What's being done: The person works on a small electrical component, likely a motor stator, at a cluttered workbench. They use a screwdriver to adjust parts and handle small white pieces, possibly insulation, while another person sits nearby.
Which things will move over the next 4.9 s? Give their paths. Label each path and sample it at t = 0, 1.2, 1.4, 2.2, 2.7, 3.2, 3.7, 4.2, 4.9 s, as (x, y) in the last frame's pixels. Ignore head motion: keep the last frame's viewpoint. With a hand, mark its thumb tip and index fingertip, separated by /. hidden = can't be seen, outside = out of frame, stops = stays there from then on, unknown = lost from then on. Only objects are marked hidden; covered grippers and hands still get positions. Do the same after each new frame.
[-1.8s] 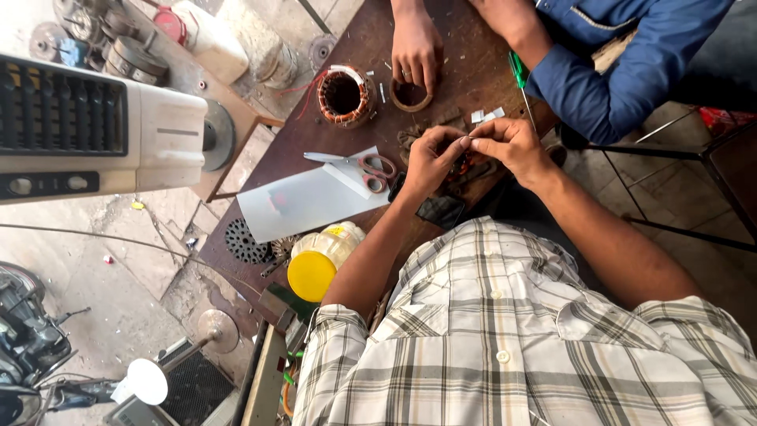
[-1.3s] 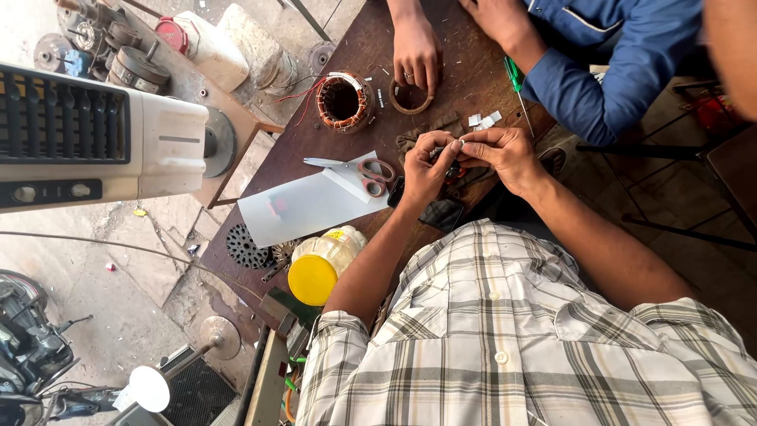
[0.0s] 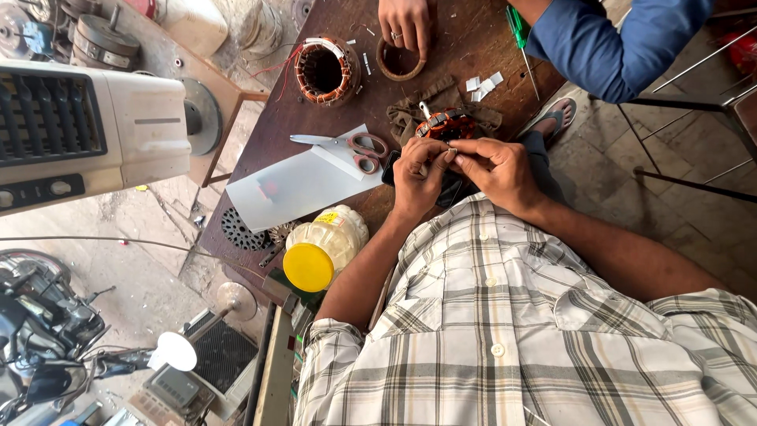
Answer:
motor stator with copper windings: (447, 128) (444, 134) (441, 143) (441, 147) (445, 144) (444, 145) (445, 139) (450, 136) (453, 133)
small white insulation piece: (451, 148) (447, 137) stops
left hand: (452, 154)/(447, 153) (445, 143)/(443, 107) (444, 148)/(447, 124) (444, 150)/(447, 126) (447, 147)/(445, 128) (449, 149)/(445, 130) (443, 140)/(435, 117) (450, 139)/(442, 127) (456, 137)/(446, 123)
right hand: (459, 159)/(453, 142) (449, 135)/(451, 133) (450, 138)/(452, 132) (446, 140)/(447, 135) (455, 139)/(451, 133) (457, 138)/(456, 134) (458, 137)/(456, 137) stops

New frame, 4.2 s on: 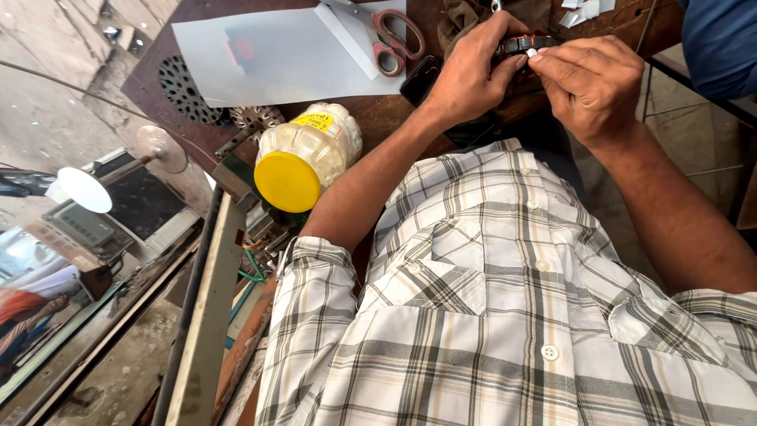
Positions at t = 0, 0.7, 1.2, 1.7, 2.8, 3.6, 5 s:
motor stator with copper windings: (524, 53) (527, 49) (528, 47) (528, 49) (528, 69) (529, 40) (532, 29)
small white insulation piece: (531, 52) (535, 50) (537, 47) (546, 51) (538, 53) (539, 41) (540, 31)
left hand: (521, 58)/(520, 36) (528, 57)/(527, 31) (531, 54)/(530, 32) (530, 53)/(527, 33) (521, 57)/(543, 32) (531, 47)/(532, 19) (537, 32)/(533, 15)
right hand: (543, 59)/(538, 62) (545, 56)/(540, 61) (551, 56)/(551, 52) (554, 51)/(551, 46) (546, 54)/(544, 51) (550, 50)/(543, 46) (554, 39)/(542, 38)

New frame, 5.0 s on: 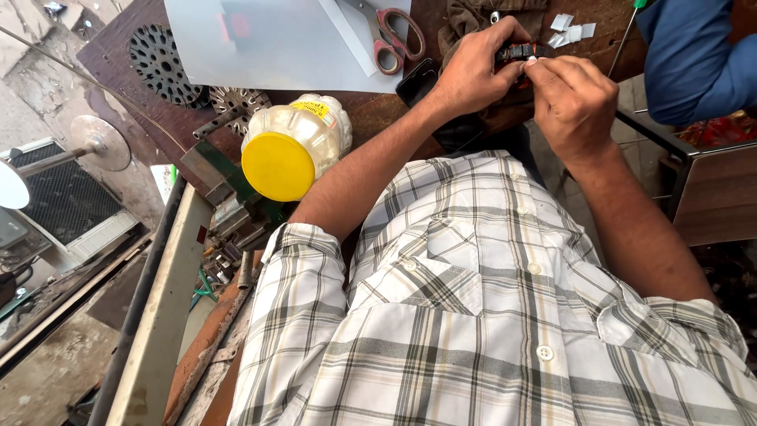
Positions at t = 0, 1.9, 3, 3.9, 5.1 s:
motor stator with copper windings: (520, 59) (540, 90) (518, 75) (515, 69) (502, 72)
green-handled screwdriver: (634, 14) hidden (651, 43) (607, 116) (595, 128)
left hand: (524, 62)/(522, 47) (548, 117)/(541, 84) (517, 72)/(526, 37) (529, 64)/(523, 38) (503, 82)/(506, 49)

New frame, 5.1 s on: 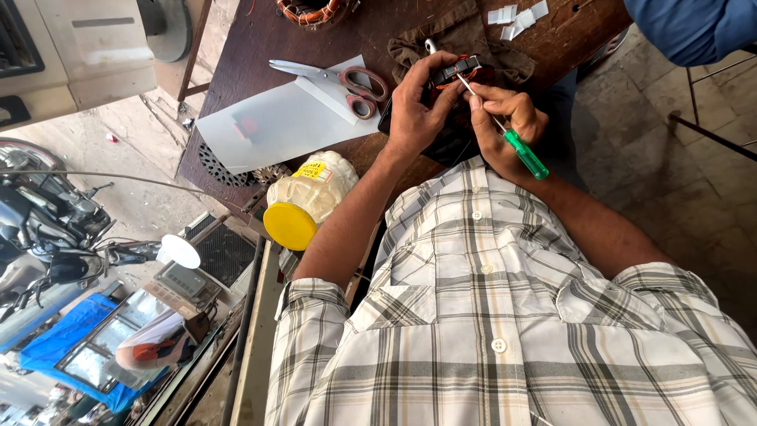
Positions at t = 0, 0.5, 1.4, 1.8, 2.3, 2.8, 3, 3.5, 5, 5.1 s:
motor stator with copper windings: (457, 78) (457, 79) (458, 77) (457, 77) (458, 79) (457, 79) (457, 79) (449, 82) (452, 85) (443, 89)
green-handled screwdriver: (507, 134) (508, 130) (516, 116) (519, 110) (521, 104) (533, 99) (529, 100) (511, 113) hidden hidden
left hand: (462, 86)/(449, 57) (462, 88)/(451, 57) (462, 89)/(451, 58) (464, 91)/(452, 62) (463, 92)/(452, 64) (461, 91)/(450, 62) (461, 89)/(450, 60) (456, 89)/(445, 62) (444, 58)/(443, 61) (446, 55)/(446, 65)
right hand: (474, 99)/(491, 103) (478, 99)/(494, 102) (484, 93)/(502, 95) (489, 93)/(504, 93) (484, 92)/(501, 92) (488, 87)/(503, 87) (490, 84)/(506, 83) (483, 91)/(501, 89) (515, 31)/(517, 36) (469, 77)/(470, 70)

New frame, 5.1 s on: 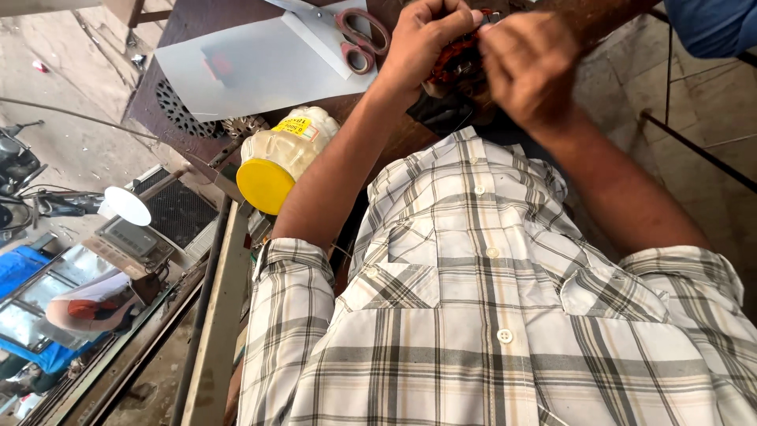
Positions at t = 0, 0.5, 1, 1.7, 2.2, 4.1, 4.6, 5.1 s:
motor stator with copper windings: (461, 57) (459, 63) (471, 63) (469, 62) (472, 50) hidden (552, 108) (584, 46)
small white insulation piece: hidden hidden outside (486, 45) (481, 39) hidden hidden hidden
left hand: (471, 17)/(469, 30) (471, 22)/(466, 36) (475, 21)/(467, 27) (475, 25)/(468, 31) (470, 34)/(475, 19) unknown
right hand: (493, 46)/(494, 38) (482, 51)/(480, 38) outside (494, 49)/(493, 51) (490, 40)/(493, 40) outside unknown

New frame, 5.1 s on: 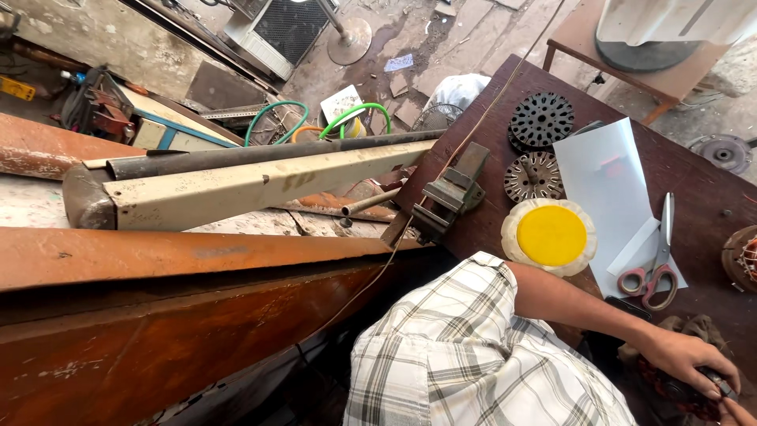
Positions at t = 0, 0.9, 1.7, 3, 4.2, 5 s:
motor stator with copper windings: (692, 388) (672, 366) (619, 299) (627, 275) (638, 276) (636, 275)
left hand: outside (667, 387)/(703, 383) (598, 307)/(616, 294) (629, 282)/(647, 266) (632, 280)/(653, 268) (628, 280)/(654, 269)

